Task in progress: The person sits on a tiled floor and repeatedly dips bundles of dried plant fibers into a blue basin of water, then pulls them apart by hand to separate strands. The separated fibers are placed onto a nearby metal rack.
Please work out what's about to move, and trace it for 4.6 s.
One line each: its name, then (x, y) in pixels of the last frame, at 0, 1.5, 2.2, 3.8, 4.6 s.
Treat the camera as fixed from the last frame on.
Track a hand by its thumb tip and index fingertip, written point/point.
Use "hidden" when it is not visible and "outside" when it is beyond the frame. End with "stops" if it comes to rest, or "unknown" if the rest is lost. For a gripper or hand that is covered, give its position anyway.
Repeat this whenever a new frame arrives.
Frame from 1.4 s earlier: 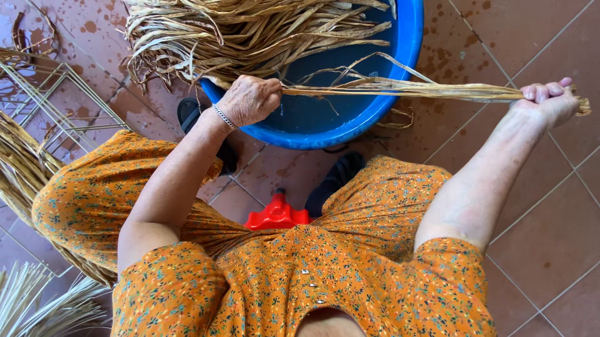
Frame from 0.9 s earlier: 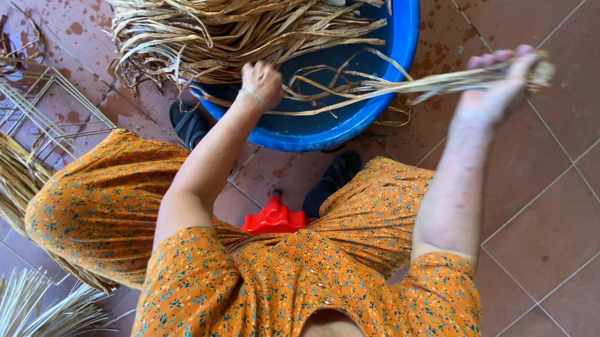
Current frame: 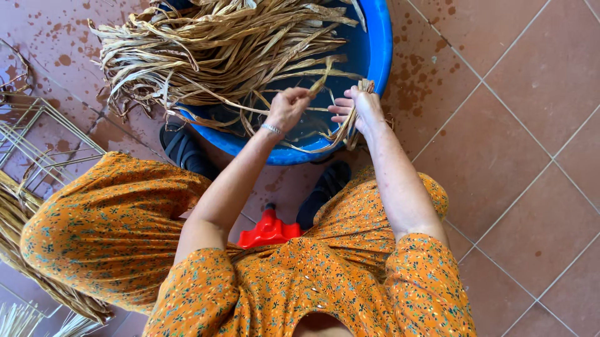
bundle of dried plant fibers: (339, 139) (332, 111) (379, 97) (417, 55) (291, 112)
left hand: (308, 100)/(311, 96) (391, 101)/(383, 103) (298, 121)/(295, 119) (284, 98)/(287, 88) (281, 137)/(277, 130)
right hand: (351, 88)/(344, 93) (462, 35)/(451, 37) (541, 73)/(541, 64) (597, 28)/(563, 40) (293, 108)/(294, 108)

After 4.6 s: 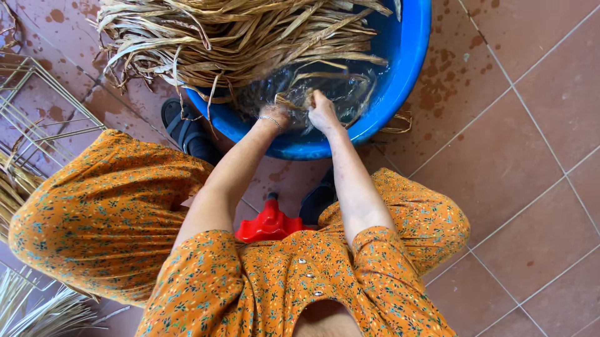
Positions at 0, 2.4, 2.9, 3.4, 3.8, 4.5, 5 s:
bundle of dried plant fibers: (305, 89) outside outside outside (47, 183) (87, 180) hidden
left hand: (290, 115)/(286, 106) outside (110, 6)/(114, 2) outside (59, 190)/(60, 182) (100, 191)/(95, 194) (49, 187)/(47, 187)
right hand: (308, 85)/(308, 86) outside unknown

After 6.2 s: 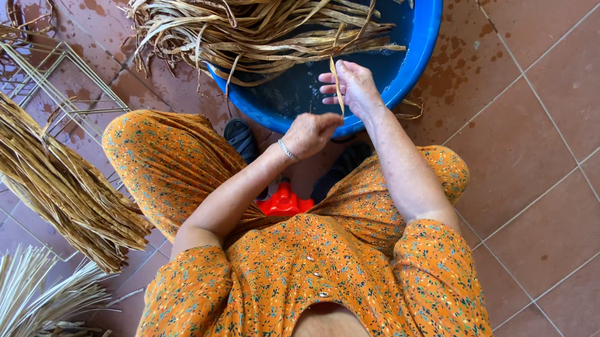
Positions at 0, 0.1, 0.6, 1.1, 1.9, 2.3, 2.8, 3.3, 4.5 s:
bundle of dried plant fibers: (337, 89) (345, 103) (340, 77) (323, 78) (394, 88) (340, 102) (343, 113) (354, 81) (392, 86)
left hand: (336, 126)/(340, 123) (331, 142)/(336, 140) (294, 106)/(299, 85) (380, 53)/(378, 51) (335, 101)/(331, 103) (285, 94)/(287, 87) (346, 81)/(352, 56) (354, 78)/(350, 68) (389, 90)/(380, 92)
right hand: (342, 63)/(336, 64) (350, 62)/(349, 56) (421, 24)/(400, 15) (394, 41)/(378, 38) (541, 41)/(527, 38) (414, 40)/(403, 43) (378, 51)/(371, 52) (377, 41)/(375, 39) (534, 12)/(525, 8)

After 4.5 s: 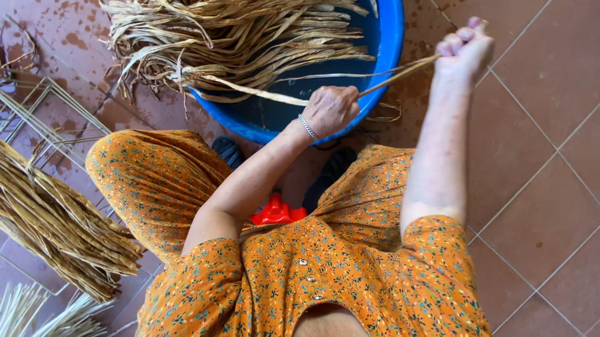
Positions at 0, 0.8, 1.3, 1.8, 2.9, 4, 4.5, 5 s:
bundle of dried plant fibers: (361, 94) (370, 92) (334, 113) (332, 132) (325, 101) (362, 100) (376, 99) (392, 103)
left hand: (357, 98)/(349, 100) (256, 101)/(253, 104) (287, 91)/(289, 81) (308, 84)/(306, 84) (364, 63)/(357, 70) (356, 107)/(350, 108) (286, 112)/(284, 110) (255, 97)/(252, 98)
right hand: (479, 17)/(471, 15) (555, 61)/(546, 50) (406, 43)/(393, 45) (343, 78)/(334, 89) (370, 47)/(356, 49) (493, 22)/(480, 28) (571, 72)/(564, 72) unknown

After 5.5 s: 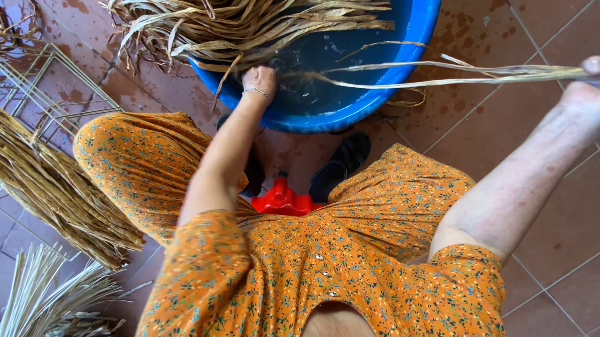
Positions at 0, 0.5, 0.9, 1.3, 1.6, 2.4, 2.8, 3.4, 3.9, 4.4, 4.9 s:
bundle of dried plant fibers: (422, 79) (395, 95) (373, 123) (347, 93) (358, 89) (350, 75) (350, 73) (388, 76) (397, 78) (403, 85) (421, 86)
left hand: (273, 84)/(276, 84) (303, 59)/(305, 39) (309, 53)/(311, 51) (342, 72)/(346, 75) (350, 65)/(355, 64) (409, 24)/(401, 39) (430, 45)/(420, 51) (364, 98)/(359, 99) (310, 96)/(309, 95) (253, 74)/(252, 75) (276, 79)/(279, 66)
right hand: outside outside/(505, 3) (415, 22)/(404, 32) (401, 15)/(388, 6) (394, 14)/(387, 7) outside outside (593, 14)/(587, 5) outside outside outside

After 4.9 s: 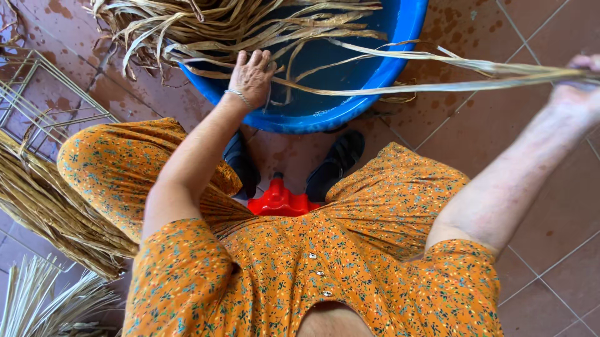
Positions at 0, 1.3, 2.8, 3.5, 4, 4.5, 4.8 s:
bundle of dried plant fibers: (412, 84) (361, 104) (364, 93) (406, 63) (425, 54) (410, 58) (398, 74)
left hand: (267, 81)/(269, 67) (338, 70)/(351, 60) (330, 81)/(324, 85) (229, 59)/(227, 58) (259, 75)/(254, 70) (307, 54)/(311, 46) (317, 43)/(322, 35)
right hand: outside (395, 12)/(387, 3) unknown

